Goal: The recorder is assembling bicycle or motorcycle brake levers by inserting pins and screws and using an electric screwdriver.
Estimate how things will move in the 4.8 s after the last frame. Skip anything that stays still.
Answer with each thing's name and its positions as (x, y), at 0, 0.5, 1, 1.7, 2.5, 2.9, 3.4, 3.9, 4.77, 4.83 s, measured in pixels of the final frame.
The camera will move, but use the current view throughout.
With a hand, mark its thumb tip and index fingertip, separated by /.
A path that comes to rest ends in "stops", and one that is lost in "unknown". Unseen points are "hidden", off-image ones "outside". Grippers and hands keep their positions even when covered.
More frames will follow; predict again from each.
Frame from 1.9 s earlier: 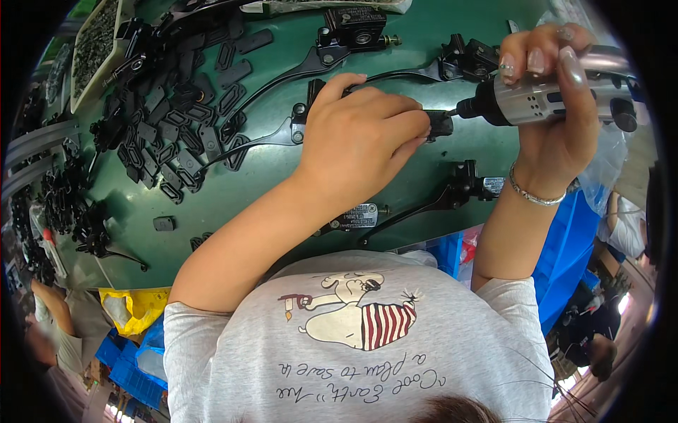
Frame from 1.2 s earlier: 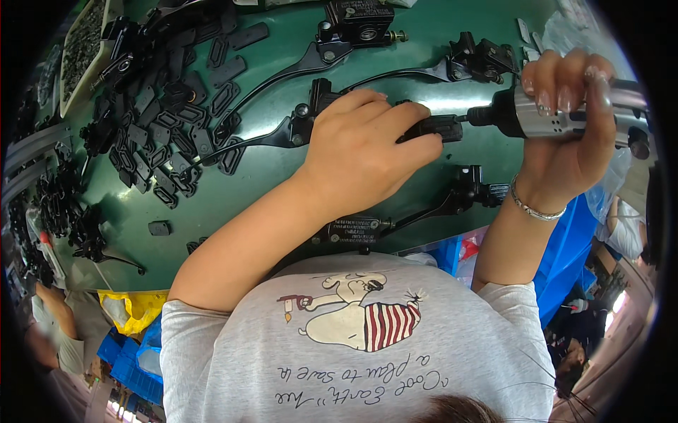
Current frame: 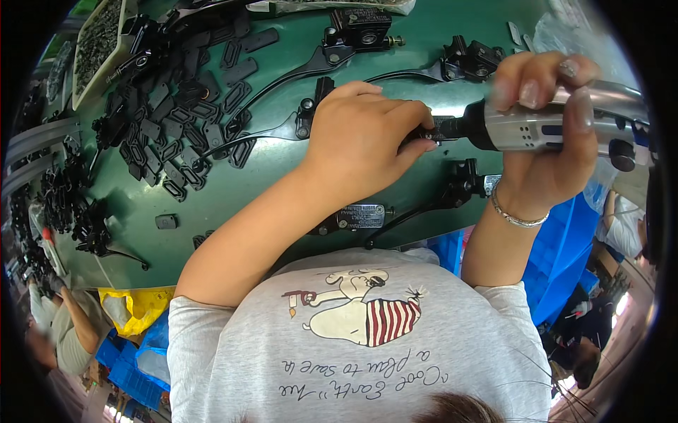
silver electric screwdriver: (546, 125) (543, 132) (531, 129) (521, 129) (584, 112) outside outside outside outside outside
black brake lever assembly: (429, 131) (437, 127) (434, 128) (434, 137) (437, 129) (403, 144) stops
black brake lever assembly: (339, 48) (339, 48) (339, 48) (339, 48) (339, 48) (354, 32) (359, 35) stops
left hand: (422, 141)/(421, 123) (421, 142)/(424, 120) (424, 138)/(416, 128) (418, 144)/(420, 125) (416, 149)/(429, 119) (370, 41)/(364, 15) (363, 35)/(352, 21) (366, 35)/(354, 21) (361, 39)/(354, 25) (362, 39)/(355, 27)
right hand: (592, 124)/(566, 68) (602, 146)/(585, 88) (598, 158)/(577, 97) (565, 141)/(538, 85) unknown

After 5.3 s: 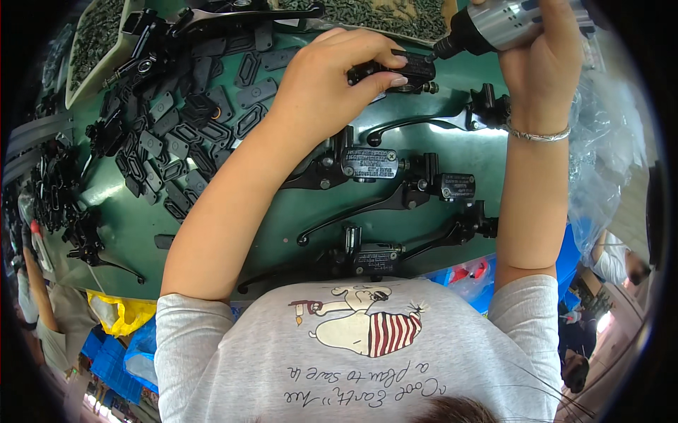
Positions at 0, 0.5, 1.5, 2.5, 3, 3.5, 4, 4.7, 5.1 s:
silver electric screwdriver: (509, 23) (549, 21) (533, 60) (527, 60) (526, 69) (515, 68) (504, 72) (643, 147) (601, 123)
black brake lever assembly: (392, 74) (406, 90) (412, 95) stops
black brake lever assembly: (479, 112) (479, 112) (479, 112) (479, 112) (479, 112) (479, 112) (479, 112) (479, 112) (497, 110)
left hand: (392, 77)/(389, 64) (409, 95)/(405, 78) (413, 106)/(407, 89) (420, 114)/(418, 86) (413, 118)/(415, 83) (415, 117)/(413, 75) (413, 116)/(412, 79) (402, 108)/(406, 69) (495, 119)/(498, 96)

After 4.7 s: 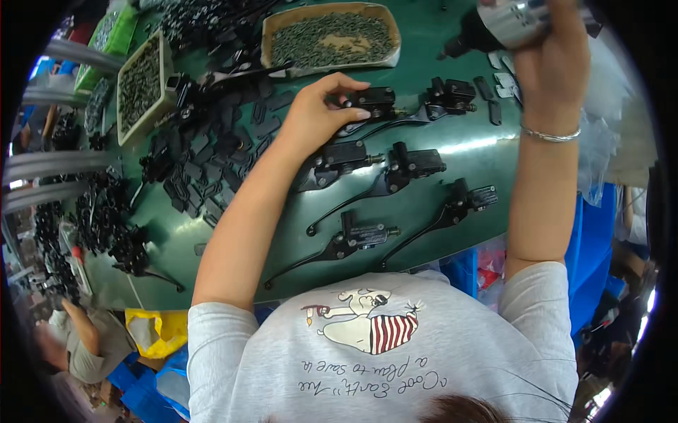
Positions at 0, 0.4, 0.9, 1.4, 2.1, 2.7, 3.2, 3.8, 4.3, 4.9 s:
silver electric screwdriver: (514, 23) (526, 55) (510, 51) (519, 56) (510, 59) (513, 64) (513, 63) (513, 65) (513, 70) (532, 67)
black brake lever assembly: (440, 102) (448, 97) (449, 99) (458, 101) (459, 103) (456, 106) (455, 106) (457, 106) (455, 108) (450, 109)
left hand: (369, 119)/(365, 89) (449, 104)/(445, 84) (446, 104)/(438, 91) (452, 105)/(446, 92) (452, 104)/(450, 93) (447, 108)/(445, 94) (447, 109)/(447, 97) (448, 109)/(448, 97) (445, 112)/(446, 98) (441, 115)/(443, 96)
right hand: outside (528, 14)/(524, 7) (505, 11)/(498, 5) (526, 29)/(512, 20) (508, 20)/(494, 17) (532, 23)/(519, 18) (517, 24)/(504, 18) (524, 26)/(511, 26) (525, 29)/(511, 25) (553, 32)/(531, 21)

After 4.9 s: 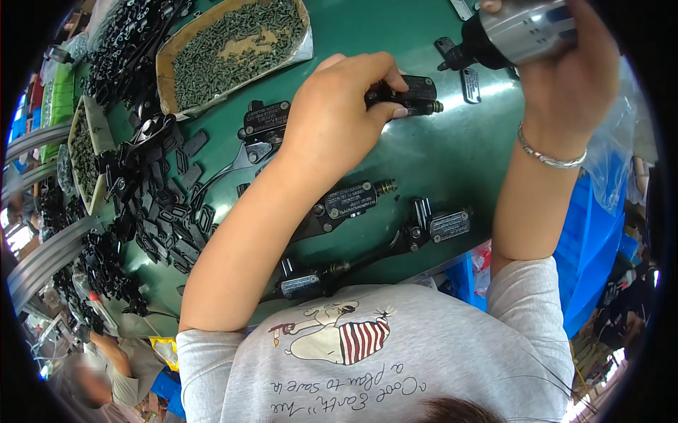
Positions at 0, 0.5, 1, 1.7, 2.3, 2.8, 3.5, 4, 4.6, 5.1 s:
silver electric screwdriver: (524, 32) (488, 28) (494, 31) (471, 17) (490, 47) (472, 39) (461, 29) (581, 67) (584, 153) (584, 153)
black brake lever assembly: (331, 209) (331, 209) (331, 209) (331, 209) (331, 209) (331, 209) (331, 209) (331, 209) (331, 209) (321, 173)
black brake lever assembly: (403, 96) (402, 97) (406, 97) (402, 95) (404, 93) (404, 92) (406, 91) (390, 94) (330, 84) (330, 84)
black brake lever assembly: (296, 283) (296, 283) (296, 283) (296, 283) (296, 283) (296, 283) (296, 283) (296, 283) (296, 283) (301, 242)
black brake lever assembly: (422, 229) (422, 229) (422, 229) (422, 229) (422, 229) (422, 229) (422, 229) (422, 229) (422, 229) (439, 211)
left hand: (389, 109)/(387, 83) (402, 109)/(385, 81) (406, 108)/(388, 90) (406, 113)/(386, 79) (410, 115)/(392, 75) (405, 109)/(393, 79) (410, 108)/(391, 78) (393, 117)/(389, 60) (286, 269)/(229, 212) (290, 244)/(261, 203)

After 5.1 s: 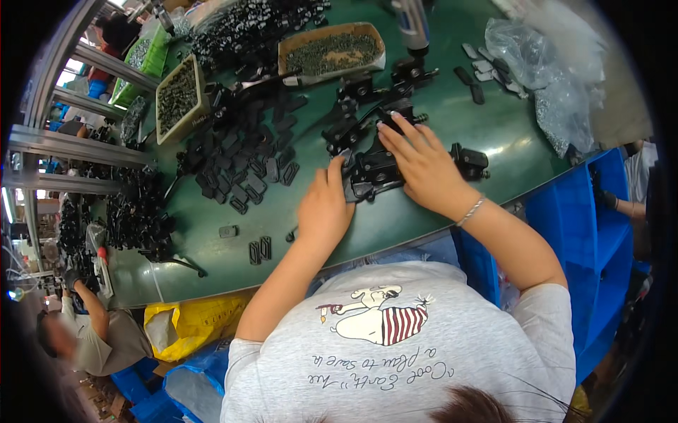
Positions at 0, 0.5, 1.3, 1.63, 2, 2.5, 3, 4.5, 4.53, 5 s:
black brake lever assembly: (390, 118) (408, 134) outside outside outside hidden hidden hidden hidden hidden
black brake lever assembly: (350, 95) (350, 95) (350, 95) (350, 95) (350, 95) (349, 95) (380, 85) hidden hidden hidden
black brake lever assembly: (403, 77) (403, 77) (403, 77) (403, 77) (403, 77) (389, 75) (409, 68) hidden hidden hidden
black brake lever assembly: (344, 137) (353, 159) outside outside outside hidden hidden hidden hidden hidden
black brake lever assembly: (366, 178) (361, 182) outside outside outside hidden hidden hidden hidden hidden
black brake lever assembly: (464, 162) (451, 141) outside outside outside hidden hidden hidden hidden hidden
black brake lever with brass bolt: hidden hidden hidden hidden hidden hidden hidden (248, 89) (248, 89) (240, 72)
left hand: (345, 204)/(335, 155) (344, 211)/(338, 170) (266, 19)/(266, 32) (371, 3)/outside (371, 1)/outside (220, 190)/(217, 175) (237, 246)/(222, 230) (225, 129)/(204, 118) (230, 122)/(209, 114) (227, 112)/(217, 110)
right hand: (409, 174)/(383, 140) (412, 161)/(406, 149) (415, 11)/(409, 18) (395, 16)/(391, 10) (423, 24)/(408, 6) (371, 127)/(351, 116) (395, 83)/(406, 83) (272, 91)/(266, 74) (271, 90)/(265, 73) (263, 65)/(258, 58)

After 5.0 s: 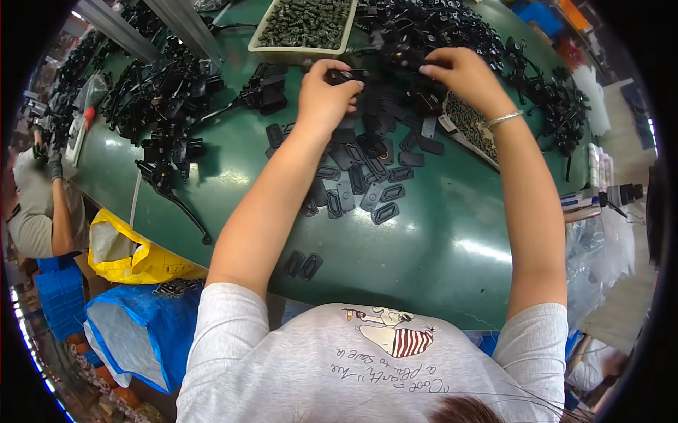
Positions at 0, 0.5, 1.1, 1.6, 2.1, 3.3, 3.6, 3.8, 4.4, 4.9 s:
brake lever with open reservoir: (347, 78) (291, 159) (389, 245) (398, 243) stops
black brake lever with brass bolt: (400, 57) (414, 79) (402, 90) (394, 120) (466, 187) (494, 235) stops
black brake lever without bolt: (424, 97) (427, 107) (436, 141) (426, 148) (486, 247) (495, 287) (508, 298) (515, 288) (487, 287) (507, 315)
small metal bolt: hidden hidden hidden hidden hidden (330, 54) (346, 87) (350, 122) hidden hidden
left hand: (360, 86)/(346, 71) (280, 162)/(273, 142) (384, 260)/(384, 233) (330, 217)/(332, 189) (304, 36)/(310, 25) (320, 61)/(316, 50) (343, 98)/(333, 86) (339, 120)/(330, 107) (310, 34)/(309, 27) (301, 49)/(298, 45)
right hand: (429, 76)/(426, 62) (452, 96)/(440, 73) (450, 117)/(436, 102) (464, 127)/(453, 111) (492, 261)/(495, 240) (504, 305)/(507, 284) (514, 307)/(513, 290) (515, 302)/(511, 295) (495, 301)/(491, 301) (511, 328)/(508, 324)

